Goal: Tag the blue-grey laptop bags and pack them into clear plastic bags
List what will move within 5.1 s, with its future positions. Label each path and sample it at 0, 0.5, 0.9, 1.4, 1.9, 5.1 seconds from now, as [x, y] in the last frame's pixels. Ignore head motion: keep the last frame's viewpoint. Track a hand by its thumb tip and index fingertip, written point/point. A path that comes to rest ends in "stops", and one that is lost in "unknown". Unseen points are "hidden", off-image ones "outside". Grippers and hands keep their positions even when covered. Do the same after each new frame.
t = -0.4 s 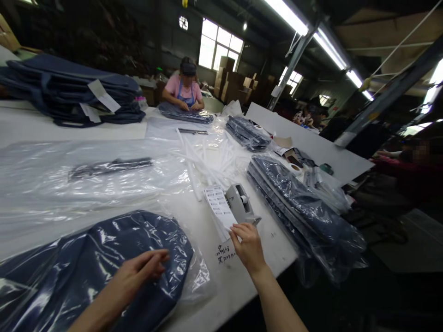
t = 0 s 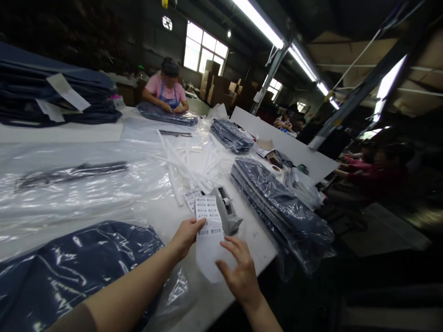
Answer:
blue-grey laptop bag in clear plastic bag: [76, 281] [76, 281] [76, 281] hidden hidden [278, 193]
white sheet of printed stickers: [210, 232] [206, 220] [204, 227] [202, 217] stops
small white sticker: hidden [213, 231] [224, 237] [88, 290] outside hidden
left hand: [206, 220]/[209, 220] [204, 225]/[209, 228] [201, 223]/[202, 224] outside unknown
right hand: [218, 256]/[219, 241] [213, 237]/[212, 232] [221, 242]/[220, 241] [87, 283]/[108, 253] outside [259, 206]/[259, 209]

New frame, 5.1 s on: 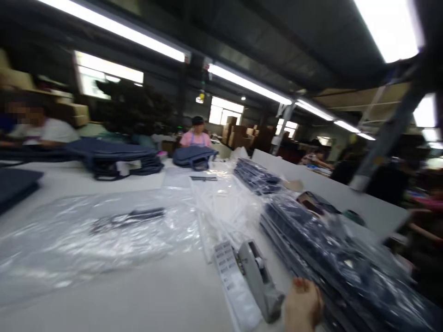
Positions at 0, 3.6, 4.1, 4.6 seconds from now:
black and white hang tags: outside outside outside [138, 319]

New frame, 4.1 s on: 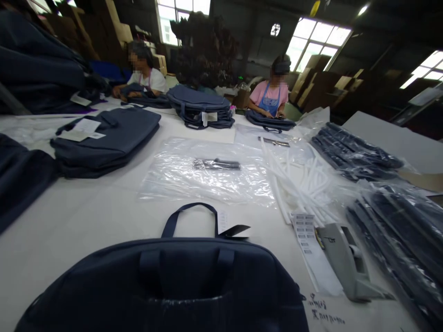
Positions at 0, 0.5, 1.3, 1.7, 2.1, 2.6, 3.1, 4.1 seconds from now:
blue-grey laptop bag with handles: [195, 287] [223, 241] stops
black and white hang tags: [230, 228] [225, 217] [234, 220] [231, 224] [229, 219] [227, 216] [231, 221] [223, 225]

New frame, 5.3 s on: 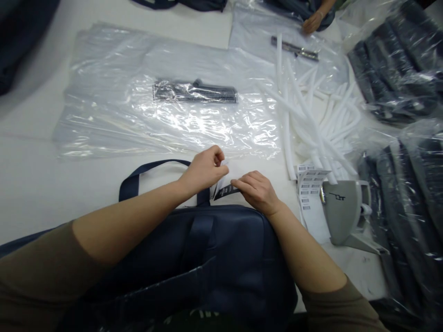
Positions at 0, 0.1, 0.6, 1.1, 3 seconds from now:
blue-grey laptop bag with handles: [190, 266] [190, 266] [190, 266] [190, 266] [174, 241]
black and white hang tags: [224, 186] [228, 189] [225, 182] [220, 177] hidden
left hand: [224, 169]/[222, 163] [238, 171]/[239, 165] [219, 166]/[211, 163] [214, 185]/[222, 167] [181, 222]/[181, 222]
right hand: [240, 186]/[227, 184] [239, 187]/[224, 186] [243, 182]/[236, 187] [229, 180]/[216, 173] [245, 207]/[241, 240]

